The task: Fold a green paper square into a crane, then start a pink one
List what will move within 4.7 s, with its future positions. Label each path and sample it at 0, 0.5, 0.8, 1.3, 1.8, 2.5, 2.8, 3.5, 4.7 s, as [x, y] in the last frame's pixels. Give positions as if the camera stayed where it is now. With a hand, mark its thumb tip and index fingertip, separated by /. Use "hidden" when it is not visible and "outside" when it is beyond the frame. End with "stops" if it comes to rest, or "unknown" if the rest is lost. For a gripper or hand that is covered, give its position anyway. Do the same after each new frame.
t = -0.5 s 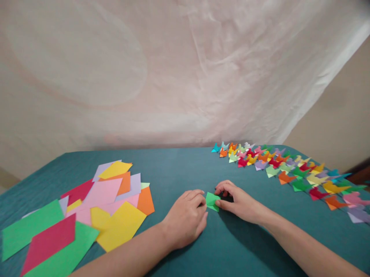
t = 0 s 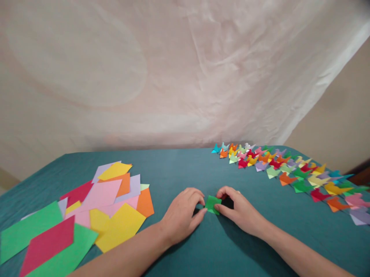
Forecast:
small folded green paper: [213, 205] [210, 209] [208, 203] [217, 214] [217, 215] [216, 213] [215, 212] [218, 211] [217, 210]
left hand: [205, 211]/[206, 208] [206, 213]/[203, 202] [205, 209]/[203, 192] [212, 225]/[218, 208] [211, 224]/[213, 217] [214, 224]/[215, 215] [214, 224]/[214, 215] [217, 224]/[217, 219] [217, 221]/[220, 222]
right hand: [218, 206]/[218, 201] [215, 209]/[216, 205] [214, 204]/[215, 208] [216, 203]/[210, 206] [215, 205]/[214, 210] [220, 207]/[217, 212] [226, 219]/[214, 215] [233, 214]/[218, 215] [230, 214]/[219, 216]

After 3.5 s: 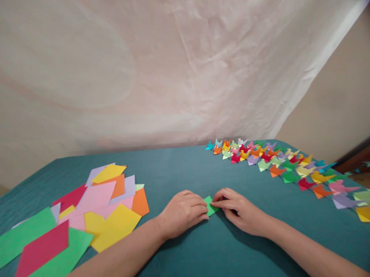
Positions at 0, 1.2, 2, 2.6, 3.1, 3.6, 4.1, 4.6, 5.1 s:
left hand: [209, 218]/[210, 213] [209, 215]/[213, 216] [206, 207]/[206, 209] [208, 208]/[208, 209] [207, 206]/[206, 208] [207, 205]/[207, 208] [206, 203]/[207, 205] [205, 204]/[208, 202] [205, 204]/[209, 203]
right hand: [225, 207]/[210, 210] [222, 208]/[212, 211] [221, 210]/[210, 210] [222, 209]/[210, 210] [225, 212]/[211, 210] [227, 215]/[210, 211] [229, 217]/[209, 211] [230, 218]/[209, 210] [231, 221]/[209, 212]

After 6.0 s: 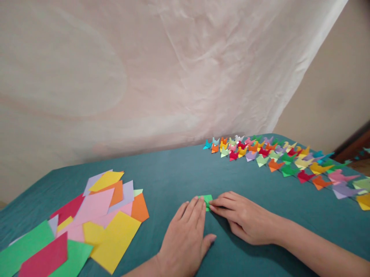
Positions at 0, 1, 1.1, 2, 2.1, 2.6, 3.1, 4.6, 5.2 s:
left hand: [215, 235]/[210, 206] [219, 243]/[210, 205] [219, 243]/[210, 206] unknown
right hand: [230, 220]/[210, 213] [228, 219]/[211, 214] [228, 219]/[210, 214] [228, 217]/[210, 214] [229, 218]/[211, 214] [232, 212]/[214, 212] [231, 219]/[213, 216] [221, 217]/[209, 213] [219, 218]/[209, 212]

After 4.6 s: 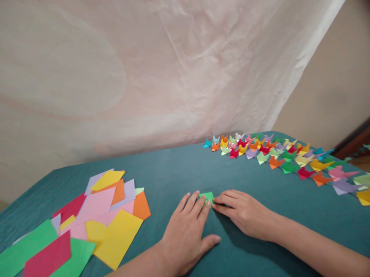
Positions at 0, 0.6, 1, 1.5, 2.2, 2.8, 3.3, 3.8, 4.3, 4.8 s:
left hand: [223, 240]/[214, 205] [221, 238]/[214, 205] [219, 234]/[212, 203] [216, 228]/[209, 203] [211, 221]/[206, 203] [211, 219]/[208, 202] [208, 216]/[206, 199] [210, 220]/[206, 197] [214, 226]/[211, 202] [213, 223]/[211, 201]
right hand: [222, 213]/[211, 209] [221, 214]/[211, 209] [220, 214]/[211, 210] [218, 214]/[210, 210] [219, 212]/[209, 209] [221, 210]/[209, 209] [221, 214]/[208, 211] [222, 211]/[209, 210] [216, 200]/[208, 201] [211, 196]/[213, 198]

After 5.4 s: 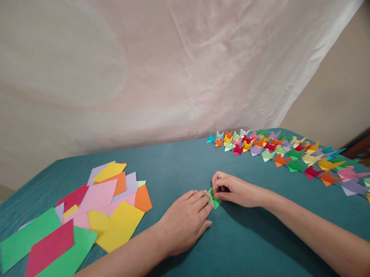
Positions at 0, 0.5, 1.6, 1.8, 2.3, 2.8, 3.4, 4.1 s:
left hand: [213, 224]/[216, 207] [214, 228]/[218, 212] [212, 228]/[219, 212] [213, 228]/[219, 213] [213, 227]/[217, 215] [217, 229]/[222, 211] [221, 234]/[221, 211] [222, 234]/[221, 211]

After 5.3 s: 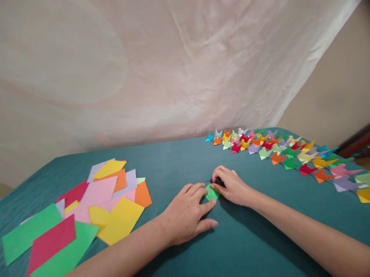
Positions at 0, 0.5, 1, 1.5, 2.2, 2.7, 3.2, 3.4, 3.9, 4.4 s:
left hand: [217, 226]/[217, 204] [217, 223]/[217, 204] [216, 220]/[218, 204] [216, 221]/[218, 206] [211, 214]/[216, 197] [212, 215]/[217, 203] [208, 208]/[216, 199] [205, 201]/[211, 188] [214, 201]/[216, 184] [210, 193]/[206, 189]
right hand: [213, 184]/[215, 183] [213, 188]/[216, 185] [212, 192]/[215, 185] [211, 186]/[215, 183] [212, 186]/[216, 185] [211, 186]/[216, 186] [212, 183]/[216, 185] [213, 184]/[216, 186] [214, 196]/[215, 189] [211, 189]/[213, 187]

